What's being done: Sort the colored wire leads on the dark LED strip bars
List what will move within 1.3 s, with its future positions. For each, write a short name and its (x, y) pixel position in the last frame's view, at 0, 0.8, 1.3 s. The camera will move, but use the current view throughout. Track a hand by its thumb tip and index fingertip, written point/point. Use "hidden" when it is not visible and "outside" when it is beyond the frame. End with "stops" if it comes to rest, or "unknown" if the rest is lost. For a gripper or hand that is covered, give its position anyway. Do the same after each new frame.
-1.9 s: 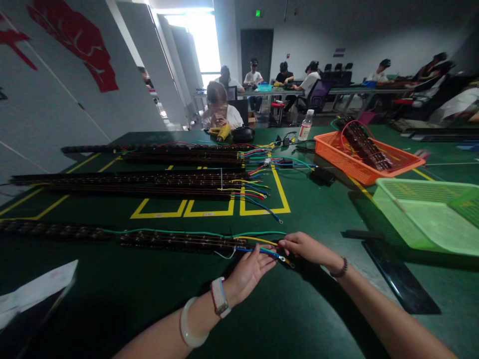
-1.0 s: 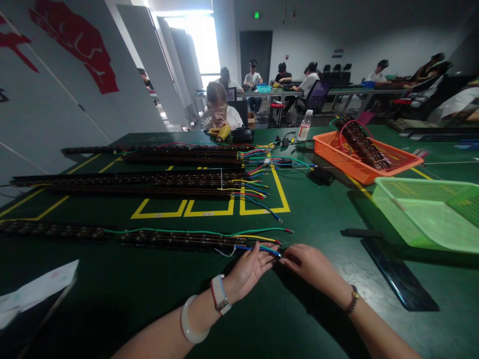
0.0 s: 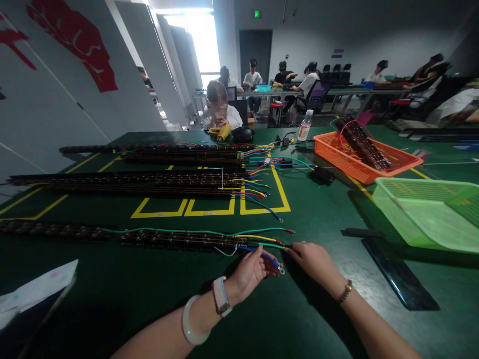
left hand: (261, 244)/(274, 258) (271, 252)/(283, 264) (274, 255)/(285, 273)
right hand: (287, 249)/(295, 258) (281, 258)/(287, 267) (280, 258)/(286, 265)

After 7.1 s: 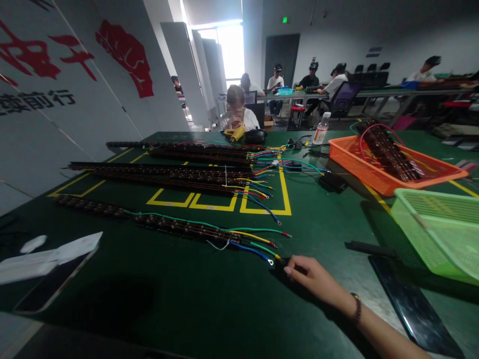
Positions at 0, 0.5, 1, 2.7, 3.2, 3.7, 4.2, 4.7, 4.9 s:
dark LED strip bundle with long green wire: (148, 221) (138, 219) (139, 219) (136, 218) (134, 217) (136, 217) (138, 217) stops
right hand: (286, 269)/(292, 279) (263, 238)/(257, 230) (256, 239)/(257, 243) unknown

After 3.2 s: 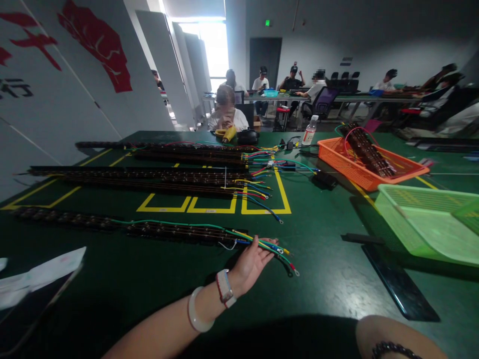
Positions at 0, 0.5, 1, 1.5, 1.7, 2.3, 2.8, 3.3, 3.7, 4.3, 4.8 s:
dark LED strip bundle with long green wire: (135, 227) (136, 227) (137, 227) (138, 226) (139, 225) (140, 224) stops

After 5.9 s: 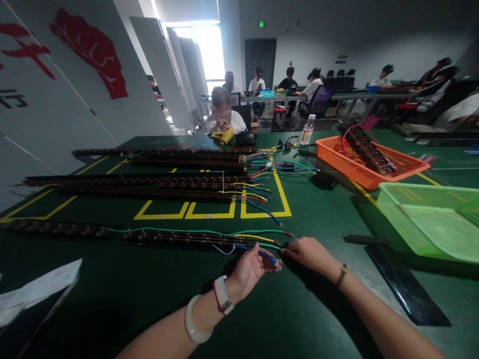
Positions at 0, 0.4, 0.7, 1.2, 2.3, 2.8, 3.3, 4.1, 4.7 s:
dark LED strip bundle with long green wire: (138, 235) (137, 237) (138, 236) (137, 238) (130, 241) (130, 234) (139, 219) (152, 202) (149, 203)
left hand: (258, 242)/(271, 255) (257, 240)/(270, 253) (258, 240)/(273, 251) (276, 256)/(284, 287) (149, 255)/(148, 246) (162, 234)/(144, 229) (166, 214)/(155, 213) (172, 198)/(160, 199) (174, 200)/(163, 197)
right hand: (284, 250)/(293, 258) (275, 259)/(283, 266) (275, 259)/(281, 266) (278, 255)/(283, 261) (251, 256)/(250, 233) (237, 243)/(243, 231) (236, 221)/(242, 213) (235, 212)/(242, 202) (240, 199)/(246, 195)

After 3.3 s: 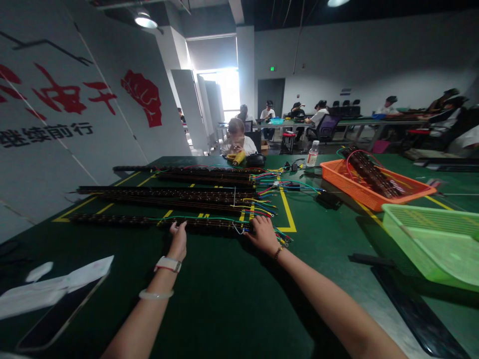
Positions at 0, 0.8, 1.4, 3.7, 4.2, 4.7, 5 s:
dark LED strip bundle with long green wire: (165, 223) (175, 211) (173, 211) (176, 204) stops
dark LED strip bundle with short red, yellow and blue leads: (168, 192) (168, 192) (168, 192) (188, 175) (182, 180) (179, 189) (177, 189)
left hand: (185, 222)/(176, 220) (191, 208)/(181, 209) (192, 211)/(183, 208) (198, 203)/(189, 197) (187, 192)/(189, 192) (177, 187)/(185, 188) (171, 188)/(174, 187)
right hand: (245, 232)/(250, 225) (244, 225)/(250, 215) (249, 213)/(255, 209) (245, 165)/(254, 161) (230, 172)/(245, 167) (226, 196)/(241, 190) (218, 201)/(232, 194)

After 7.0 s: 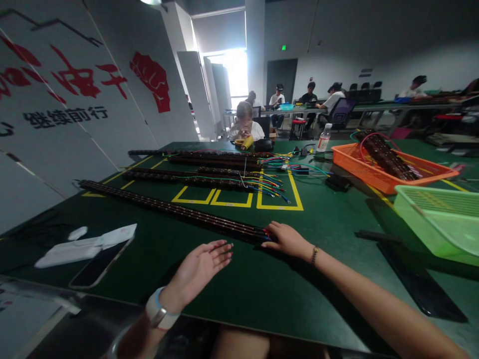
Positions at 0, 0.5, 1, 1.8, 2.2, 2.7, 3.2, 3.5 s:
dark LED strip bundle with short red, yellow and blue leads: (174, 209) (175, 208) (177, 207) (180, 207) (183, 208) (185, 208) stops
left hand: (216, 247)/(223, 241) (296, 261)/(306, 272) (286, 242)/(302, 260) (277, 233)/(288, 236) (276, 232)/(292, 240) (274, 231)/(293, 240) (276, 234)/(295, 243) (276, 232)/(296, 244)
right hand: (264, 245)/(269, 234) (276, 240)/(278, 237) (278, 238)/(279, 238) (282, 244)/(276, 242) (289, 244)/(283, 236) (290, 242)/(292, 246) (283, 226)/(291, 232) (280, 214)/(285, 221)

